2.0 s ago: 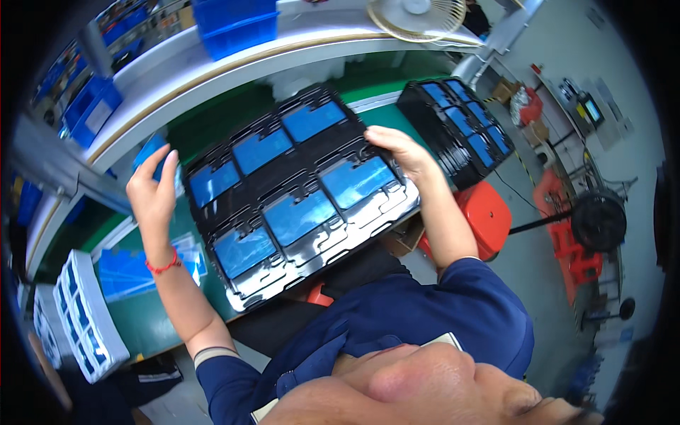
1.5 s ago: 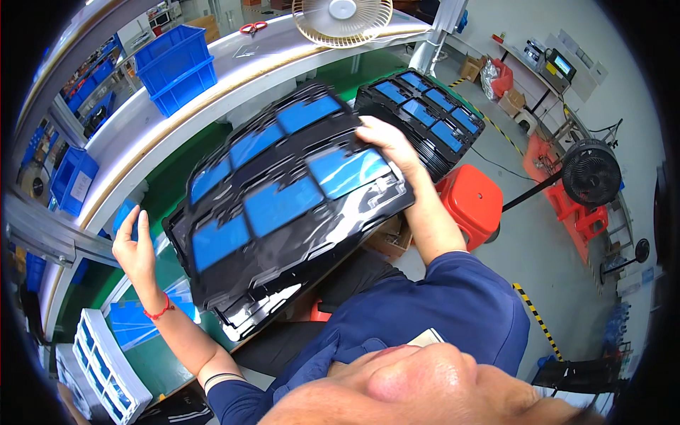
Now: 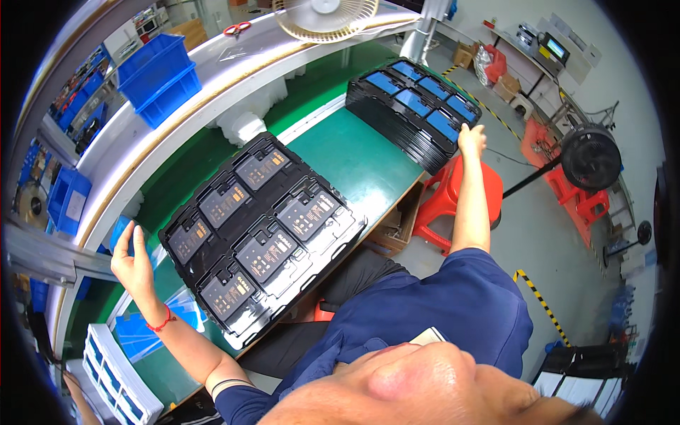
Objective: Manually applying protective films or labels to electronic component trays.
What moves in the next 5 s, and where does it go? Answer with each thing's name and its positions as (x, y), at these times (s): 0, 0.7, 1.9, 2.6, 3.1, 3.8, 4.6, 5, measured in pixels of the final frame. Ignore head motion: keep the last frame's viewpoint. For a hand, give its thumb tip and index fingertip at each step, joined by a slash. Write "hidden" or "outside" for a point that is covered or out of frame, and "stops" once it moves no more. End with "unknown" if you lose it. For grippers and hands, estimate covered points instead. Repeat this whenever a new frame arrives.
clear backing strip for blue films: (124, 236) (179, 212) (153, 228) (174, 223) (180, 220) (178, 229) (153, 248) (154, 246)
blue protective film: hidden (172, 206) (194, 129) (200, 156) (191, 185) (193, 175) stops
left hand: (136, 228)/(131, 222) (184, 216)/(143, 184) (153, 206)/(150, 210) (187, 206)/(170, 198) (192, 208)/(187, 206) (179, 206)/(177, 207) (136, 213)/(136, 215) (135, 213)/(138, 216)
right hand: (463, 124)/(482, 124) (187, 180)/(165, 165) (204, 136)/(202, 107) (203, 155)/(195, 128) (200, 178)/(174, 149) (200, 165)/(203, 161) (201, 161)/(206, 157) (201, 163)/(207, 158)

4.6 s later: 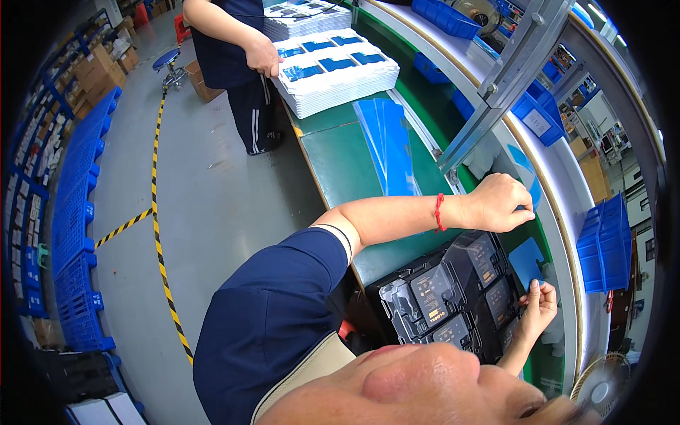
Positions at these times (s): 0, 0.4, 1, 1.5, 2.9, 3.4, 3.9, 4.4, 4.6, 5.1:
clear backing strip for blue films: (492, 218) (493, 220) (490, 219) (492, 211) (499, 197) (504, 191) (502, 213) (495, 214) stops
blue protective film: (527, 262) (527, 264) (526, 263) hidden (532, 262) (557, 276) (512, 339) stops
left hand: (530, 217)/(524, 211) (530, 215)/(523, 212) (530, 214)/(523, 211) (530, 209)/(531, 197) (527, 194)/(540, 185) (521, 183)/(533, 175) (519, 179)/(536, 169) (518, 175)/(534, 168) (519, 176)/(535, 168) (518, 179)/(535, 173)

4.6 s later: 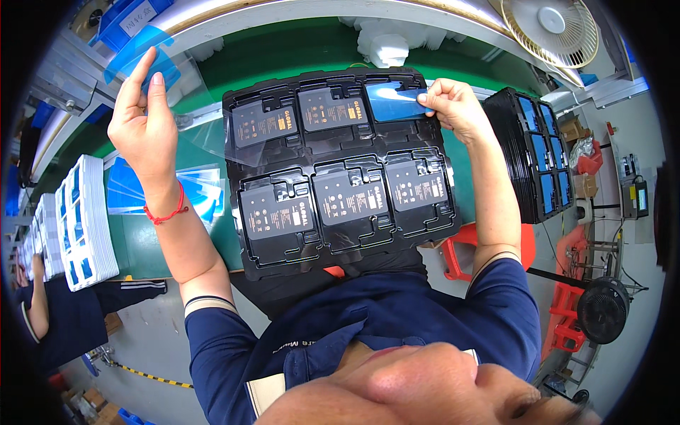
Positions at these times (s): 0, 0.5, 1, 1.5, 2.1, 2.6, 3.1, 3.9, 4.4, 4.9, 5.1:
clear backing strip for blue films: (197, 112) (199, 110) (200, 107) (200, 109) (232, 101) (290, 99) (272, 103) (284, 102) (250, 110) (77, 138) (78, 138)
blue protective film: hidden hidden hidden hidden hidden (285, 88) (303, 58) (305, 89) (294, 57) (341, 100) (340, 101)
blue protective film: hidden hidden hidden hidden hidden hidden (239, 59) (259, 48) (182, 51) (38, 165) (34, 164)
left hand: (156, 74)/(150, 49) (159, 75)/(156, 49) (160, 72)/(155, 48) (162, 76)/(155, 51) (222, 76)/(218, 38) (292, 87)/(270, 26) (289, 72)/(266, 95) (286, 98)/(278, 87) (221, 66)/(213, 59) (57, 138)/(53, 126) (59, 137)/(54, 125)
right hand: (419, 96)/(428, 101) (421, 97)/(430, 102) (417, 99)/(426, 103) (413, 105)/(422, 107) (316, 81)/(322, 35) (308, 68)/(308, 63) (331, 35)/(326, 32) (310, 90)/(297, 46) (330, 55)/(338, 52) (368, 94)/(378, 93) (367, 95)/(377, 94)

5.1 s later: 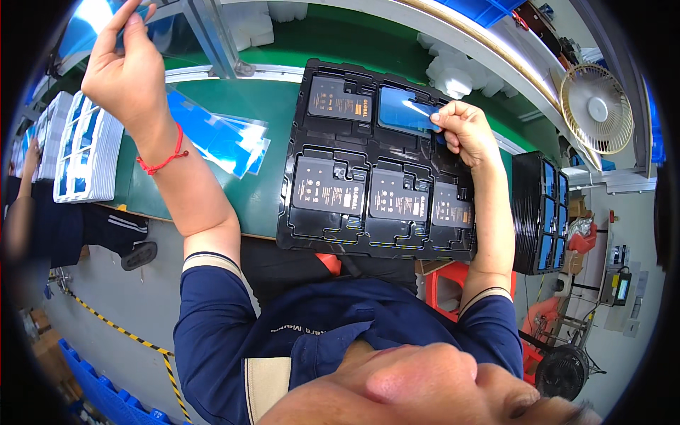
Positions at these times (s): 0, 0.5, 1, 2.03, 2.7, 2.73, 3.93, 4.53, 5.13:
clear backing strip for blue films: (154, 24) (180, 18) (183, 19) (195, 13) (196, 11) (197, 11) (198, 11) (202, 10) (210, 8)
blue protective film: (92, 25) (112, 17) (114, 14) outside outside outside outside outside outside
left hand: (136, 12)/outside (158, 1)/outside outside outside outside outside outside outside outside

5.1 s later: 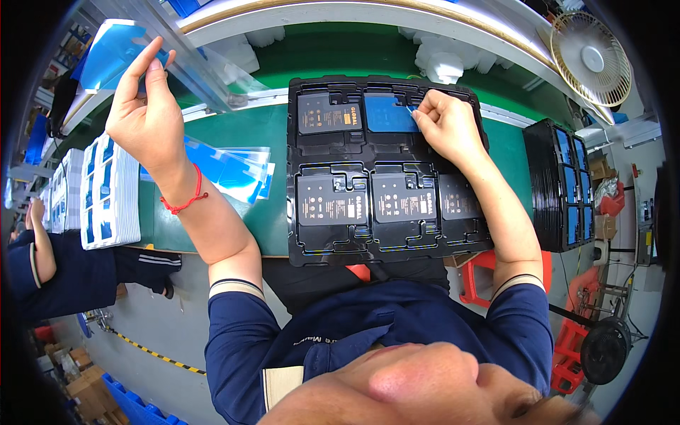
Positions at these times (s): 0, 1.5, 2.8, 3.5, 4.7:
clear backing strip for blue films: (178, 62) (330, 110) (248, 65) (294, 121) (226, 110)
blue protective film: (115, 55) (309, 85) (385, 27) (324, 81) (332, 110)
left hand: (155, 58)/(154, 41) (341, 103)/(385, 58) (222, 52)/(233, 35) (311, 68)/(321, 63) (225, 51)/(231, 38)
right hand: (419, 117)/(425, 119) (365, 104)/(358, 91) (410, 37)/(400, 38) (361, 85)/(358, 52) (357, 100)/(366, 101)

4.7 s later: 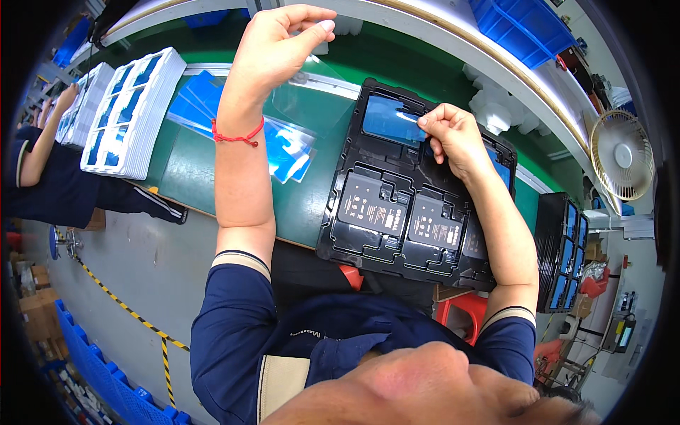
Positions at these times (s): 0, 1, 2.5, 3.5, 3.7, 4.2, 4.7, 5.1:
clear backing strip for blue films: (301, 80) (302, 78) (459, 182) hidden hidden hidden hidden hidden
clear backing strip for blue films: hidden hidden hidden hidden hidden (227, 115) (235, 114) (245, 79)
left hand: (327, 23)/(334, 14) (329, 25)/(334, 16) (440, 133)/(451, 112) (253, 142)/(230, 120) (259, 147)/(230, 124) (264, 147)/(238, 124) (272, 141)/(254, 127) (249, 84)/(242, 84)
right hand: (419, 120)/(425, 124) (418, 121)/(425, 126) (519, 204)/(518, 192) (458, 203)/(464, 205) (437, 247)/(443, 247) (423, 265)/(428, 260) (452, 285)/(457, 273) (515, 283)/(522, 265)

